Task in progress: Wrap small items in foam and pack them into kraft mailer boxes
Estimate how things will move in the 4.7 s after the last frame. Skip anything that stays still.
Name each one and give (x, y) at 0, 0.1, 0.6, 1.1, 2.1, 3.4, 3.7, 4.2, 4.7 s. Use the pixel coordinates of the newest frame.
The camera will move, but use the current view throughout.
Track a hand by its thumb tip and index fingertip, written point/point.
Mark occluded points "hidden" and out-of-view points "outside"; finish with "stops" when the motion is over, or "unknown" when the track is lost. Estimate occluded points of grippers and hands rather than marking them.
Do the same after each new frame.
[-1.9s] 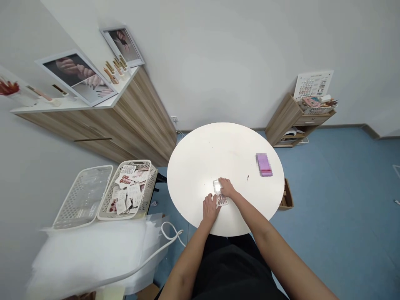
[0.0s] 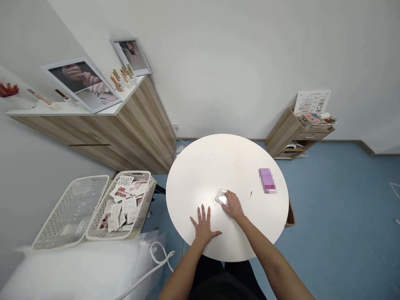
small clear case of press-on nails: (222, 197) (221, 189) (223, 182) stops
white foam sheet: (78, 272) (78, 272) (78, 272) (78, 272) outside (228, 233) (228, 229) (213, 232) (211, 218)
left hand: (220, 231)/(209, 208) (220, 231)/(209, 207) (224, 234)/(212, 207) (175, 261)/(174, 251) outside (244, 238)/(247, 227) (250, 242)/(247, 226) (208, 217)/(208, 206) (200, 205)/(198, 200)
right hand: (225, 204)/(224, 194) (225, 196)/(224, 187) (223, 188)/(222, 179) (166, 241)/(159, 234) (117, 289)/(100, 292) (263, 205)/(257, 203) (267, 206)/(263, 203) (241, 199)/(240, 200) (217, 208)/(214, 197)

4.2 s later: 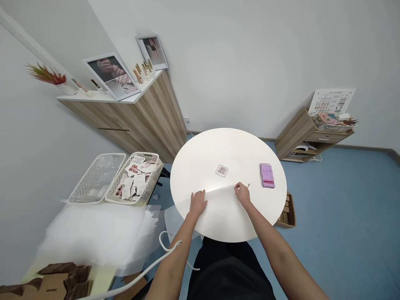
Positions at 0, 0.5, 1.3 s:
white foam sheet: (206, 212) (207, 201) (206, 204)
left hand: (204, 200)/(205, 191) (198, 189)/(197, 184) (213, 216)/(208, 199)
right hand: (237, 188)/(235, 189) (213, 193)/(212, 184) (222, 176)/(224, 167)

